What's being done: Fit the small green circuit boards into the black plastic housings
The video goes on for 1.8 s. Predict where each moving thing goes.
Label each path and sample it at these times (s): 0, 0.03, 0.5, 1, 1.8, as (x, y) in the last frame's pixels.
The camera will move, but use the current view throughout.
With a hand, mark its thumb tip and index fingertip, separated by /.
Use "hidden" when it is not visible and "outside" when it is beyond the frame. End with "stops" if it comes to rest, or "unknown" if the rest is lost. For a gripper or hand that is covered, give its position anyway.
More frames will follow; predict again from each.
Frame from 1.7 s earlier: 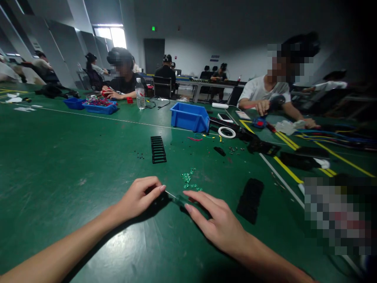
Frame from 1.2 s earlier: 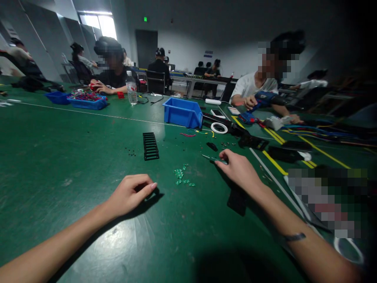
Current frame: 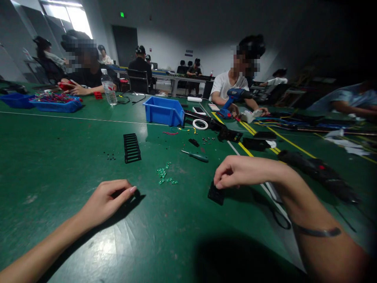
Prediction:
right hand: (223, 187)/(220, 190) (223, 189)/(220, 193) (221, 202)/(226, 204) (220, 197)/(223, 202) (218, 194)/(215, 197)

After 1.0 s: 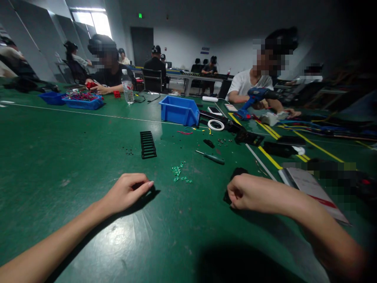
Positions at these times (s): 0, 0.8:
right hand: (239, 201)/(242, 206) (236, 197)/(233, 201)

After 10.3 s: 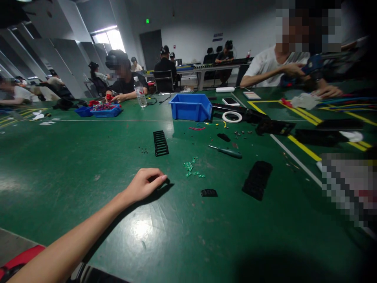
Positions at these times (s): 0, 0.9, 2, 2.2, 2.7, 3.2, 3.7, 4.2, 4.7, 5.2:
black plastic housing: (209, 193) (209, 193) (184, 186) stops
left hand: (166, 177)/(163, 184) (198, 206)/(197, 194) (179, 190)/(184, 186) (179, 189)/(185, 185) (179, 190)/(184, 185) (179, 190)/(184, 185) (179, 189)/(185, 185) (179, 190)/(182, 186) stops

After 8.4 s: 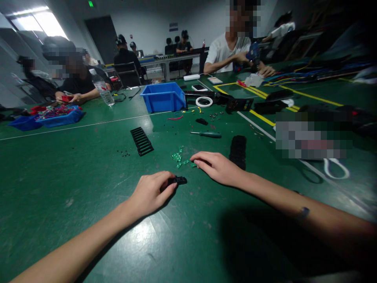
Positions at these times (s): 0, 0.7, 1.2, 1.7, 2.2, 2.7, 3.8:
black plastic housing: (179, 180) (180, 180) (179, 181) (180, 181) (178, 183) (183, 186) (189, 187)
left hand: (176, 185)/(176, 181) (176, 186)/(176, 181) (176, 186)/(177, 181) (176, 187)/(177, 182) (178, 190)/(171, 188) (177, 202)/(185, 197) (178, 191)/(184, 179)

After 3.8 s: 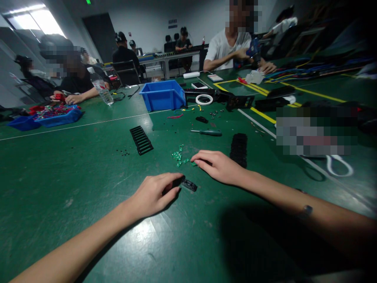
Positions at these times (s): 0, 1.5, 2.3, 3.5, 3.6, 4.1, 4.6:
left hand: (178, 190)/(185, 178) (180, 193)/(183, 188) (179, 193)/(183, 188) (179, 190)/(181, 187) stops

